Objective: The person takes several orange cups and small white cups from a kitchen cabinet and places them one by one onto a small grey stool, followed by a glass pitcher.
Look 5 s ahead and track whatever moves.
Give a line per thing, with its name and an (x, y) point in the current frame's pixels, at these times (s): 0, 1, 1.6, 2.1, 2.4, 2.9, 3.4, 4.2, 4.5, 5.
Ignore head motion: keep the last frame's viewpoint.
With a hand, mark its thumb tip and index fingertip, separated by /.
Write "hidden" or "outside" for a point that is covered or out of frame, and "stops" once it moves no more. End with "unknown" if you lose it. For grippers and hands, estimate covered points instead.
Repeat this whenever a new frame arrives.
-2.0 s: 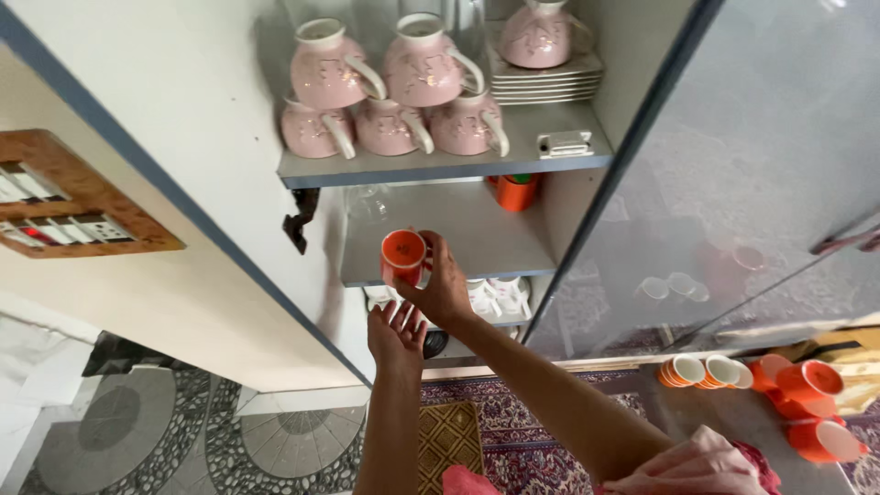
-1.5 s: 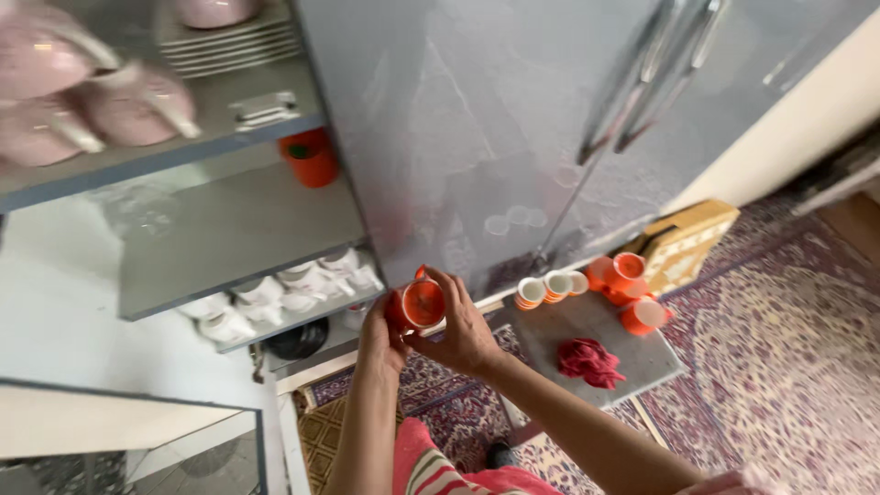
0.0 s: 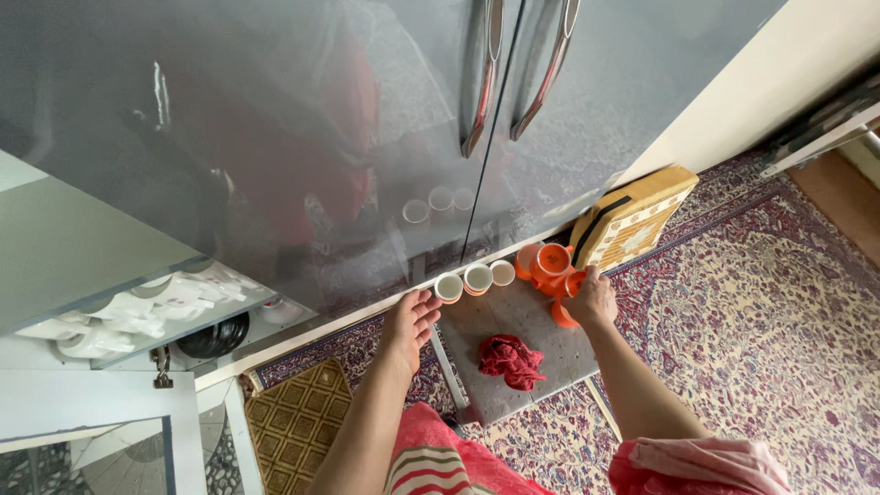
orange pot with knobbly top: (113, 153) (113, 153) (119, 176) (120, 183) (64, 297) (342, 334) (589, 263) stops
left hand: (416, 293)/(430, 296) (267, 300)/(291, 294) (75, 328)/(118, 304) (61, 330)/(105, 306) (51, 327)/(112, 297) (323, 302)/(363, 309) (408, 292)/(427, 297) (411, 293)/(429, 294) stops
right hand: (562, 301)/(587, 269) (302, 342)/(282, 314) (56, 188)/(97, 142) (73, 189)/(109, 171) (66, 340)/(75, 261) (312, 378)/(342, 309) (564, 275)/(603, 257) stops

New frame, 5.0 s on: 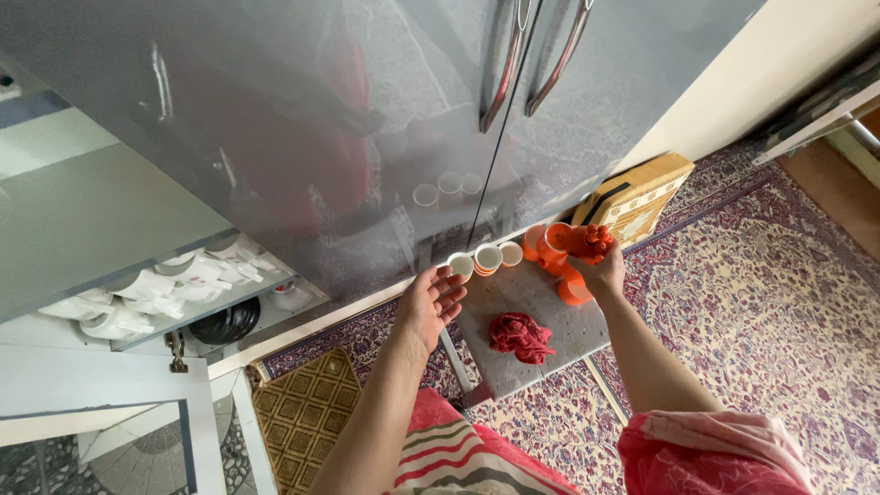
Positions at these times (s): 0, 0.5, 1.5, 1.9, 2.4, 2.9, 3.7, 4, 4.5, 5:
orange mug: hidden hidden (106, 168) (152, 163) (113, 182) (222, 329) (578, 328) (570, 321) (523, 328) (546, 338)
left hand: (434, 271)/(449, 272) (435, 269)/(452, 270) (62, 306)/(94, 282) (53, 315)/(86, 293) (79, 324)/(112, 300) (212, 310)/(249, 288) (478, 279)/(494, 283) (488, 280)/(501, 288) (518, 319)/(515, 310) (533, 319)/(524, 316)
right hand: (571, 261)/(602, 241) (572, 274)/(622, 253) (120, 194)/(109, 125) (150, 165)/(159, 133) (118, 202)/(133, 135) (199, 373)/(212, 291) (576, 326)/(601, 325) (587, 328)/(577, 331) (551, 338)/(559, 296) (551, 357)/(553, 350)

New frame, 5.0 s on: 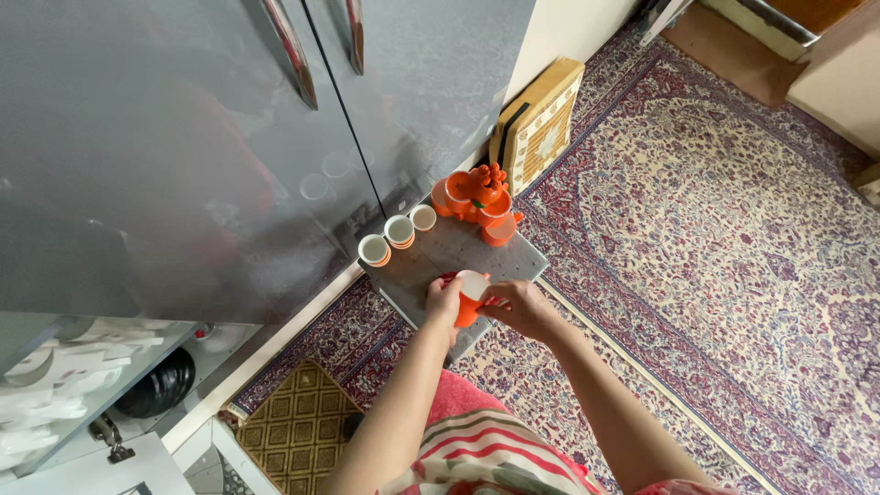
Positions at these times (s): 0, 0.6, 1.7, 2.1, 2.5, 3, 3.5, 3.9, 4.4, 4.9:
orange mug: (467, 297) (519, 257) (511, 257) (514, 254) (512, 252) (524, 247) stops
left hand: (458, 279)/(452, 278) (417, 282)/(430, 285) (405, 287)/(420, 289) (397, 290)/(411, 291) (396, 290)/(411, 291) (252, 338)/(272, 334) outside outside outside outside
right hand: (481, 311)/(483, 303) (521, 273)/(526, 266) (518, 268)/(519, 255) (531, 261)/(526, 247) (528, 264)/(520, 243) (288, 362)/(261, 358) outside outside outside outside

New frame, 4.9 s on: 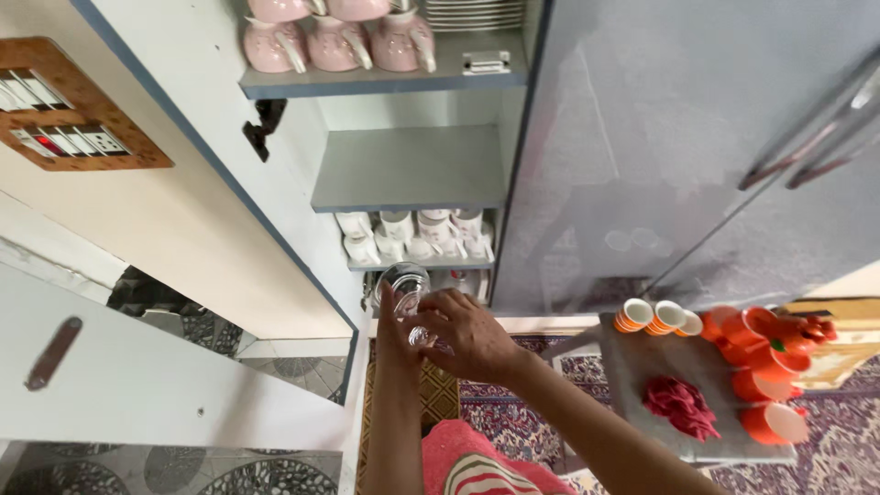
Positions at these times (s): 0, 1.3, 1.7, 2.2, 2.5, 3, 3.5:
clear stemmed glass: (408, 300) (717, 457) (713, 429) (724, 393) (735, 418) (747, 427) (747, 427)
crumpled red cloth: (679, 406) (679, 406) (679, 406) (697, 369) (707, 363) (707, 363) (673, 374)
left hand: (381, 288)/(406, 294) (631, 396)/(645, 412) (636, 372)/(651, 384) (620, 372)/(636, 379) (630, 365)/(645, 373) (636, 372)/(650, 380) (597, 382)/(612, 386)
right hand: (421, 348)/(412, 315) (721, 459)/(725, 463) (709, 436)/(712, 433) (714, 410)/(714, 404) (729, 440)/(722, 427) (725, 446)/(734, 431) (664, 395)/(660, 380)

